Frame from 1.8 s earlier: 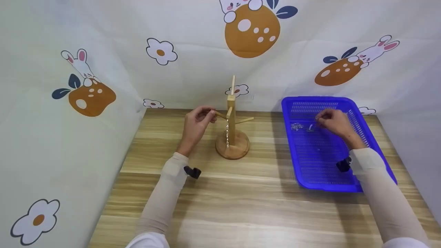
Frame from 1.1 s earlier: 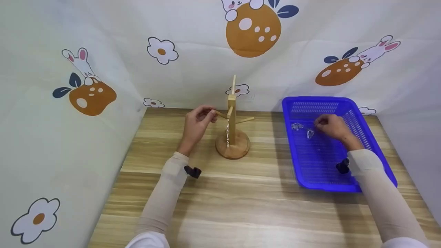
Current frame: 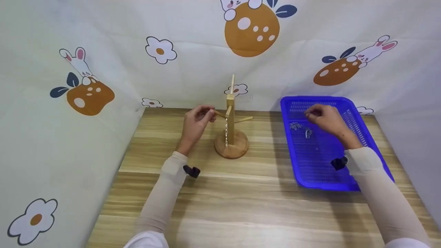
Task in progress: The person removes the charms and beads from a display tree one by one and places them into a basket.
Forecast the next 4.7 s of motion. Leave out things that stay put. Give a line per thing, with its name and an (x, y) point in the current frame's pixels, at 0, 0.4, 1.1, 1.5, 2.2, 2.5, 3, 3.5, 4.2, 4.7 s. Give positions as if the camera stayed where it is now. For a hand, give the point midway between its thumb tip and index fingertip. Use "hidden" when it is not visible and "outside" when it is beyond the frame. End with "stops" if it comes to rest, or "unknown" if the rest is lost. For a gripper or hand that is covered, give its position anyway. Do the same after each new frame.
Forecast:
thin chain pendant necklace: hidden hidden hidden hidden hidden (244, 127) (242, 139) (241, 140) (242, 132) (242, 132)
beaded bracelet: (227, 132) (227, 132) (227, 132) (227, 132) (226, 129) (229, 128) (233, 126) stops
left hand: (212, 112) (212, 111) (209, 111) (209, 111) (218, 103) (224, 102) (233, 100) (233, 99) (215, 95) (213, 98)
right hand: (303, 117) (280, 110) (248, 120) (248, 121) (247, 131) (243, 135) (235, 137) (235, 133) (243, 111) (240, 110)

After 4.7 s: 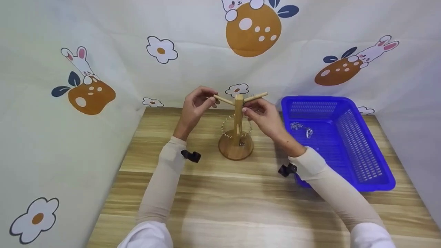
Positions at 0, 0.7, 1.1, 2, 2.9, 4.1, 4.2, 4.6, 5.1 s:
thin chain pendant necklace: (243, 132) (243, 131) (244, 131) (250, 128) (260, 125) (267, 122) (267, 121) (274, 118) (284, 111)
right hand: (241, 109) (241, 108) (242, 108) (253, 104) (264, 100) (274, 94) (275, 92) (282, 87) (297, 75)

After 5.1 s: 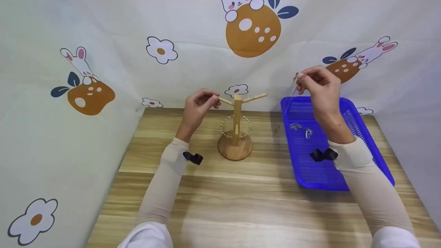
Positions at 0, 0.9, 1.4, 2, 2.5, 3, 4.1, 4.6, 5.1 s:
thin chain pendant necklace: (284, 112) (306, 103) (320, 100) (334, 101) (338, 103) (340, 107) (329, 120) (327, 124) (324, 128)
right hand: (297, 75) (329, 60) (343, 58) (359, 60) (363, 66) (357, 75) (344, 95) (339, 103) (333, 113)

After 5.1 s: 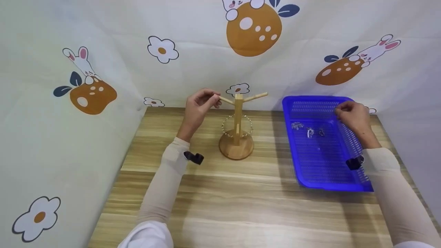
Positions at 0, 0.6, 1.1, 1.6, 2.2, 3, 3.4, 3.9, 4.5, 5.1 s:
beaded bracelet: (237, 126) (237, 126) (237, 126) (237, 126) (237, 126) (237, 126) (237, 126) (238, 127) (240, 128) (245, 132)
left hand: (216, 98) (216, 98) (217, 98) (216, 98) (216, 98) (214, 97) (213, 97) (214, 94) (219, 90) (229, 85)
right hand: (335, 112) (329, 123) (327, 128) (326, 129) (314, 117) (272, 92) (261, 94) (261, 100) (257, 108) (247, 116)

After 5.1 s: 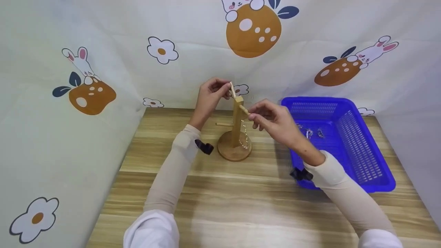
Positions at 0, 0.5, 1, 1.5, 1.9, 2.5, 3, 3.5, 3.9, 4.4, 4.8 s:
left hand: (228, 86) (238, 84) (241, 85) (233, 92) (226, 103) (222, 115) (221, 119) stops
right hand: (247, 116) (240, 118) (243, 116) (248, 121) (245, 132) (242, 137) (241, 136) (242, 135) (243, 133) (247, 129) (250, 127)

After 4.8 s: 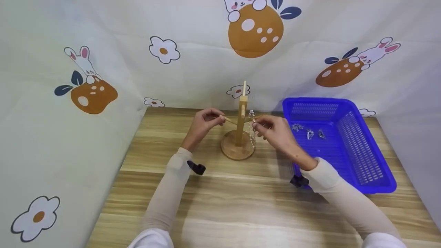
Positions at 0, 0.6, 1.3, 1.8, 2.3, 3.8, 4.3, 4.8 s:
beaded bracelet: (252, 129) (257, 127) (262, 125) (265, 122) (273, 115) (302, 107) (309, 110) (306, 114)
right hand: (251, 127) (256, 124) (262, 122) (265, 120) (274, 113) (305, 101) (311, 104) (308, 109)

